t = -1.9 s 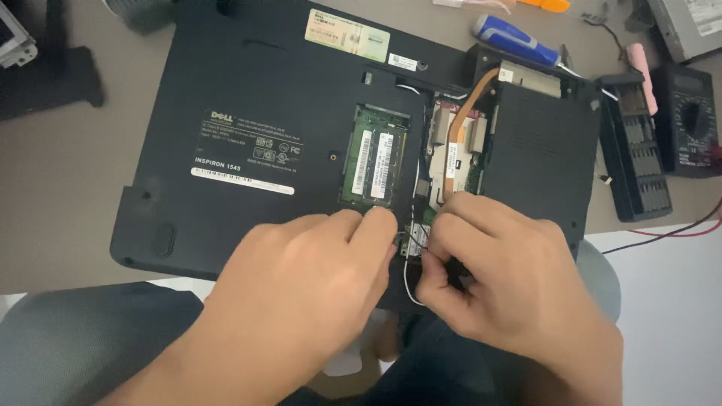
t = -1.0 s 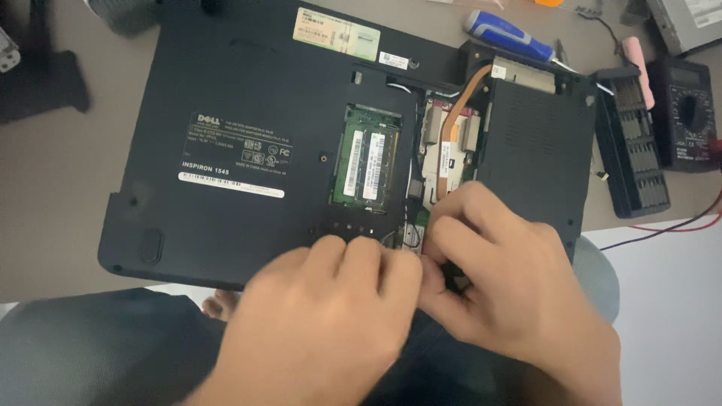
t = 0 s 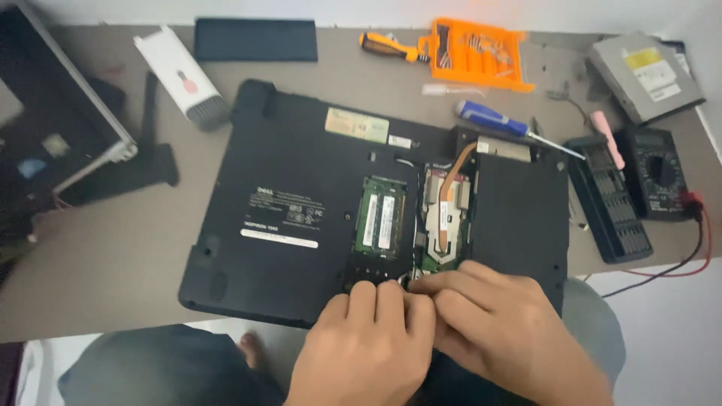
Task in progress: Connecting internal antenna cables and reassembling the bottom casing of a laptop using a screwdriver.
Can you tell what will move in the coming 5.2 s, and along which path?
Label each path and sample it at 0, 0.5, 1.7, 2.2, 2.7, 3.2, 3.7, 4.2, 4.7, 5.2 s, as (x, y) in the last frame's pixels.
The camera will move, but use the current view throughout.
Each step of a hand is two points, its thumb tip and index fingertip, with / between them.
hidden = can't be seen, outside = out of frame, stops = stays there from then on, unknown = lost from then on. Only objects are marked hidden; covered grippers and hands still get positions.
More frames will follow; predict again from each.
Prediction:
metal tweezers: (403, 280) (390, 269) (387, 258) (414, 281) (410, 271) (414, 281) (412, 273) (412, 257) (372, 271) (383, 277)
black antenna cable: hidden hidden (408, 282) (412, 275) (411, 270) hidden hidden hidden (405, 268) (401, 270)
left hand: (413, 292)/(397, 323) (376, 280)/(353, 303) (380, 265)/(363, 267) (378, 278)/(379, 288) (390, 279)/(384, 282) (382, 282)/(383, 289) (389, 284)/(383, 282) (396, 285)/(387, 272) (371, 283)/(371, 265) (371, 281)/(361, 287)
right hand: (419, 318)/(441, 320) (413, 308)/(427, 308) (415, 291)/(421, 298) (422, 289)/(429, 294) (420, 283)/(431, 291) (424, 285)/(429, 292) (429, 283)/(437, 293) (419, 285)/(420, 285) (408, 282)/(404, 273) (408, 279)/(400, 266)

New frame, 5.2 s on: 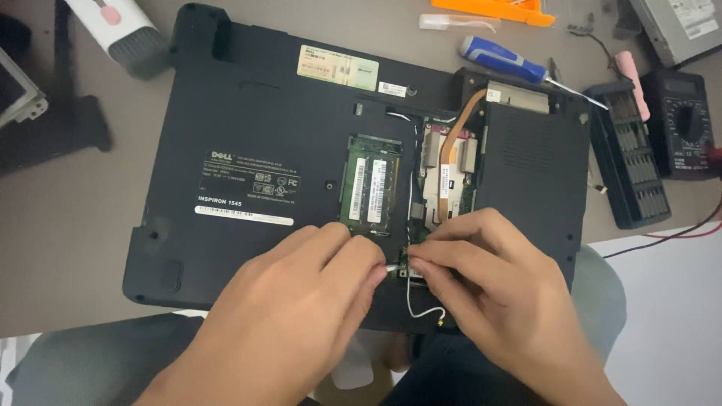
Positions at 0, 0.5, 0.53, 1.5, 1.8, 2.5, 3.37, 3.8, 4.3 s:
white antenna cable: (408, 293) (408, 293) (408, 293) (409, 305) (424, 283) (451, 304) (476, 268) (485, 258) (445, 255)
left hand: (377, 274)/(363, 280) (383, 278)/(369, 278) (383, 276)/(369, 279) (369, 277)/(371, 294) (373, 284)/(376, 289) (368, 311)/(372, 309) (394, 303)/(400, 285) (378, 298)/(403, 270) (370, 310)/(392, 270)
right hand: (421, 269)/(410, 253) (418, 267)/(409, 252) (418, 266)/(409, 252) (442, 301)/(409, 297) (434, 304)/(429, 297) (441, 299)/(447, 304) (471, 273)/(442, 275) (484, 253)/(445, 262) (470, 260)/(437, 259)

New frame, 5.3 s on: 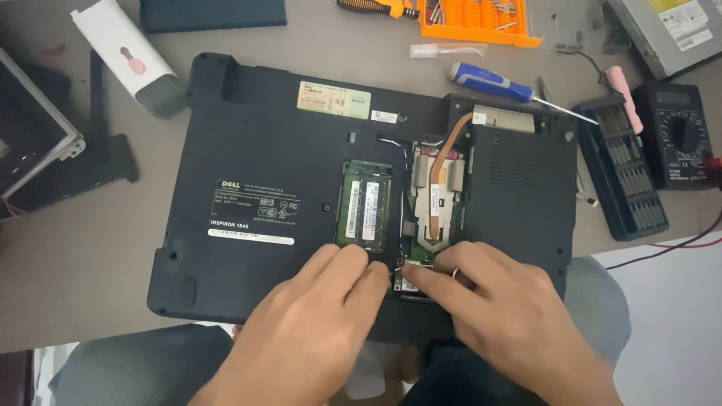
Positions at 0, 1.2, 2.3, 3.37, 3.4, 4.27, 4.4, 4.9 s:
metal tweezers: hidden hidden (374, 300) (381, 288) stops
white antenna cable: (424, 266) (417, 267) (414, 269) (403, 262) (403, 263) (411, 269) stops
left hand: (347, 315)/(377, 283) (352, 299)/(368, 282) (376, 315)/(360, 325) (382, 296)/(369, 337) (380, 296)/(369, 337) (386, 298)/(375, 323) (375, 294)/(373, 322) (378, 296)/(371, 329)
right hand: (449, 268)/(413, 267) (451, 284)/(409, 270) (439, 282)/(403, 275) (433, 280)/(406, 271) (433, 279)/(405, 271) (429, 278)/(403, 275) (436, 278)/(403, 277) (426, 285)/(403, 276)

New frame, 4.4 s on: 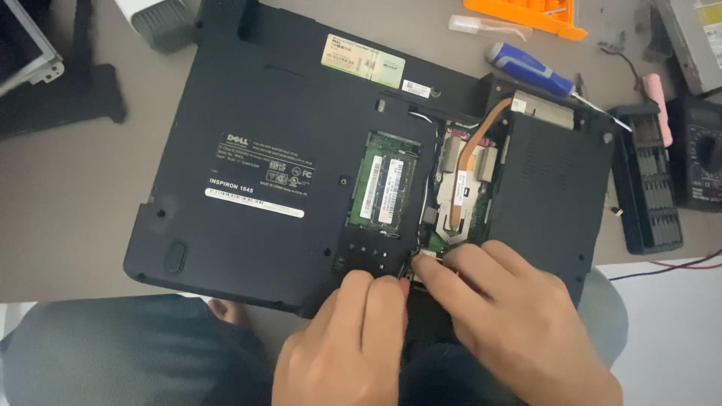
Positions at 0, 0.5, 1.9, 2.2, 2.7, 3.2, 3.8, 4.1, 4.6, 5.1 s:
metal tweezers: (405, 273) (406, 273) (414, 294) (421, 299) (445, 305) (451, 310) (426, 301) (405, 302) (412, 299) (391, 300)
white antenna cable: (434, 258) (435, 259) (467, 270) (478, 278) (473, 290) (475, 293) (460, 269) (446, 253) (419, 272) (417, 273)
left hand: (400, 281)/(393, 312) (402, 283)/(390, 320) (420, 299)/(402, 301) (422, 299)/(411, 302) (443, 318)/(425, 314) (450, 321)/(429, 324) (419, 307)/(415, 317) (412, 300)/(407, 314) (407, 302)/(397, 330) (394, 296)/(385, 312)
right hand: (462, 271)/(426, 266) (455, 277)/(427, 264) (506, 280)/(495, 246) (523, 262)/(501, 253) (522, 256)/(507, 250) (518, 258)/(504, 252) (512, 278)/(504, 284) (478, 284)/(476, 276) (450, 271)/(448, 264) (451, 268)/(450, 264)

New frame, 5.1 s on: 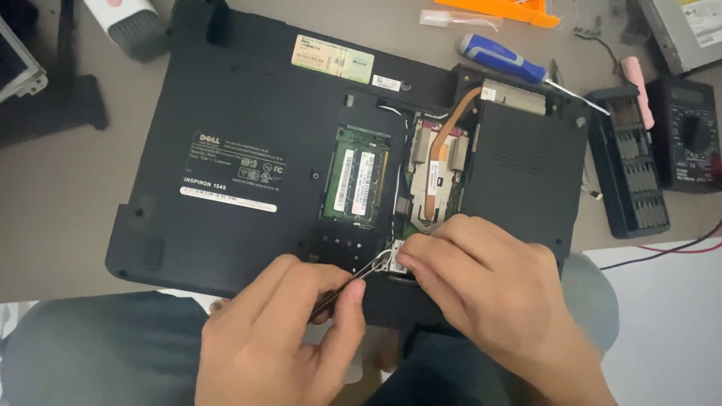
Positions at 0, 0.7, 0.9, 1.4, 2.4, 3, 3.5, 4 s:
metal tweezers: (347, 284) (332, 275) (329, 271) (333, 275) (367, 282) (361, 281) (379, 292) (379, 289)
white antenna cable: (378, 259) (364, 255) (363, 255) (370, 259) (380, 266) stops
left hand: (349, 280)/(343, 296) (333, 270)/(326, 302) (333, 265)/(326, 299) (339, 268)/(331, 306) (357, 292)/(347, 324) (359, 280)/(349, 295) (376, 296)/(361, 308) (376, 301)/(362, 295)
right hand: (410, 253)/(411, 250) (398, 258)/(396, 255) (397, 255)/(392, 250) (407, 259)/(397, 257) (419, 256)/(402, 248) (398, 262)/(388, 248) (413, 271)/(404, 234) (411, 269)/(399, 252)

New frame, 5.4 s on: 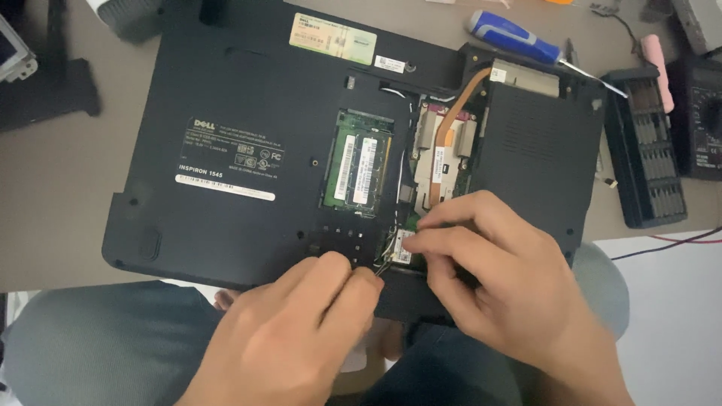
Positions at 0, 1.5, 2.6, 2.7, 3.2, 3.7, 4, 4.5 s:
left hand: (353, 286)/(363, 288) (365, 273)/(336, 319) (364, 289)/(341, 301) (357, 285)/(339, 307) (356, 293)/(350, 298) (361, 279)/(339, 308) (361, 277)/(333, 317) (362, 288)/(334, 324)
right hand: (431, 250)/(411, 245) (422, 250)/(409, 256) (424, 242)/(400, 252) (429, 243)/(398, 251) (432, 244)/(395, 251) (435, 248)/(398, 255) stops

